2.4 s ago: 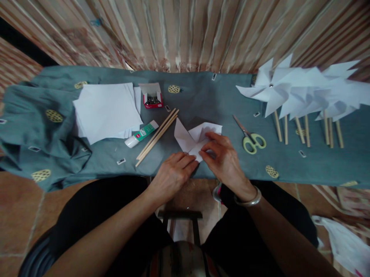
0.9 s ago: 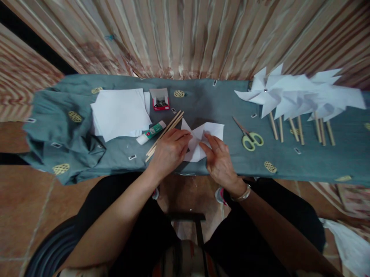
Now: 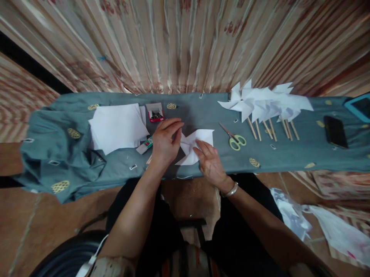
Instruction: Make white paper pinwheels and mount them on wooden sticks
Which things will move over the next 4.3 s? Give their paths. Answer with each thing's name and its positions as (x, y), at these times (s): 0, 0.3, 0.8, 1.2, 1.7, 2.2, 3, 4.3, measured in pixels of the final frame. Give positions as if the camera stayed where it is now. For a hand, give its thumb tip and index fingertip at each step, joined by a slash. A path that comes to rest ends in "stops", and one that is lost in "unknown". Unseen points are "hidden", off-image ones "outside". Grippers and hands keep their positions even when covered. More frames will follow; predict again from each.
white paper pinwheel head: (191, 145) (193, 146) (195, 144) (198, 144) (198, 149) (196, 146) (194, 147) (195, 148)
left hand: (180, 128)/(185, 125) (184, 127)/(188, 124) (187, 128)/(191, 125) (195, 135)/(196, 131) (201, 164)/(202, 157) (188, 157)/(194, 154) (203, 166)/(202, 166) (198, 164)/(202, 163)
right hand: (202, 160)/(191, 149) (202, 158)/(191, 149) (205, 155)/(195, 147) (207, 151)/(197, 146) (219, 141)/(217, 129) (213, 140)/(212, 122) (215, 147)/(212, 137) (215, 150)/(209, 140)

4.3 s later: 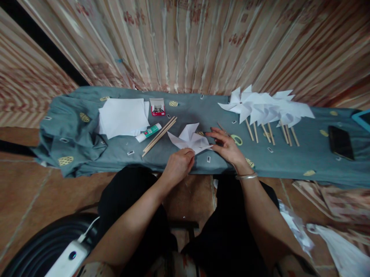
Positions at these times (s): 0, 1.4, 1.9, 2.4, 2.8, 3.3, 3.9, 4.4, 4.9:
left hand: (191, 157)/(195, 156) (185, 163)/(189, 163) (185, 163)/(189, 165) (186, 166)/(189, 166) (186, 166)/(188, 166) (186, 166)/(188, 166) (185, 166)/(187, 167) (185, 166)/(188, 166) (187, 166)/(191, 163)
right hand: (210, 146)/(205, 136) (204, 160)/(201, 154) (203, 157)/(203, 156) (192, 150)/(191, 151) (189, 148)/(191, 151) (188, 148)/(191, 150) stops

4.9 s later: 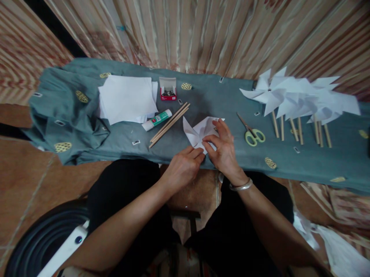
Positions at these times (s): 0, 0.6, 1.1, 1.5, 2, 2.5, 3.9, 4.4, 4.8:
left hand: (200, 161)/(204, 158) (200, 162)/(202, 161) (197, 152)/(201, 151) (177, 129)/(184, 128) (178, 130)/(185, 127) (187, 124)/(193, 123) (186, 123)/(192, 122) (182, 140)/(185, 136) (189, 141)/(187, 125)
right hand: (203, 141)/(202, 142) (204, 141)/(201, 142) (206, 148)/(198, 142) (204, 145)/(196, 142) (205, 146)/(197, 142) (208, 145)/(199, 140) (210, 148)/(198, 139) (208, 150)/(199, 139) (205, 151)/(199, 139)

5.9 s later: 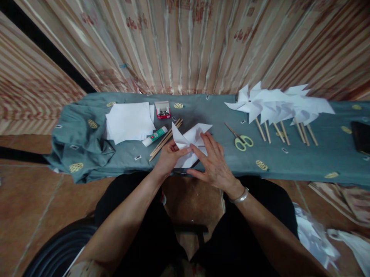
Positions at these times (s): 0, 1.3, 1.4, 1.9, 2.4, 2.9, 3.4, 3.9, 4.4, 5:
white paper pinwheel head: (191, 145) (194, 146) (193, 146) (195, 145) (197, 146) (197, 147) (196, 146) (200, 147) (199, 147) (203, 153)
left hand: (195, 150)/(189, 142) (193, 148)/(190, 144) (193, 147)/(190, 144) (194, 147)/(192, 144) (196, 149)/(194, 145) (197, 150)/(194, 146) (197, 148)/(193, 144) (200, 150)/(196, 144) (198, 149)/(195, 145) (204, 155)/(199, 151)
right hand: (188, 171)/(190, 146) (216, 146)/(217, 134) (217, 150)/(216, 135) (202, 159)/(201, 160) (204, 153)/(201, 152) (202, 152)/(201, 154) (202, 153)/(202, 155) (208, 151)/(205, 145) (211, 149)/(213, 141) (203, 155)/(205, 148)

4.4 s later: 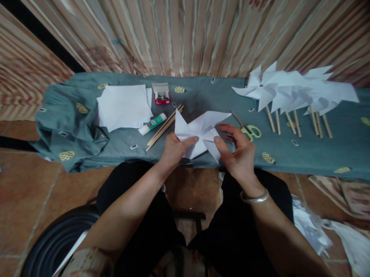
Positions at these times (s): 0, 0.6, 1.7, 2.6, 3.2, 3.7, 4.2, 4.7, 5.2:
white paper pinwheel head: (201, 137) (205, 144) (207, 141) (206, 141) (206, 141) (199, 133) (205, 135) stops
left hand: (200, 139)/(196, 134) (205, 145)/(200, 142) (204, 142)/(200, 136) (203, 142)/(198, 137) (206, 145)/(200, 139) (198, 133)/(195, 130) (205, 138)/(200, 135) (207, 139)/(203, 133) (207, 140)/(202, 133)
right hand: (215, 138)/(217, 130) (205, 145)/(207, 138) (209, 142)/(208, 134) (209, 141)/(210, 135) (209, 140)/(209, 134) (219, 150)/(212, 145) (211, 145)/(207, 146) (211, 141)/(207, 141) (210, 140)/(207, 142)

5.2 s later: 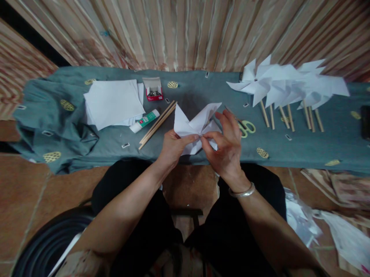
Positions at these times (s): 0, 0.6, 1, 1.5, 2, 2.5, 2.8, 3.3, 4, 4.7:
white paper pinwheel head: (199, 133) (199, 133) (191, 129) (130, 94) (96, 72) (83, 74) (71, 75) (69, 76) (73, 71) (75, 72)
left hand: (201, 136)/(195, 129) (200, 135)/(195, 130) (192, 131)/(187, 126) (134, 100)/(131, 101) (103, 80)/(103, 78) (82, 78)/(79, 75) (65, 75)/(73, 78) (58, 72)/(75, 80) (62, 68)/(78, 78) (68, 71)/(77, 76)
right hand: (204, 137)/(201, 139) (201, 137)/(198, 135) (217, 136)/(213, 132) (203, 130)/(198, 127) (195, 132)/(190, 131) (158, 98)/(155, 98) (150, 92)/(153, 94) (150, 95)/(155, 96) (150, 97)/(153, 96) unknown

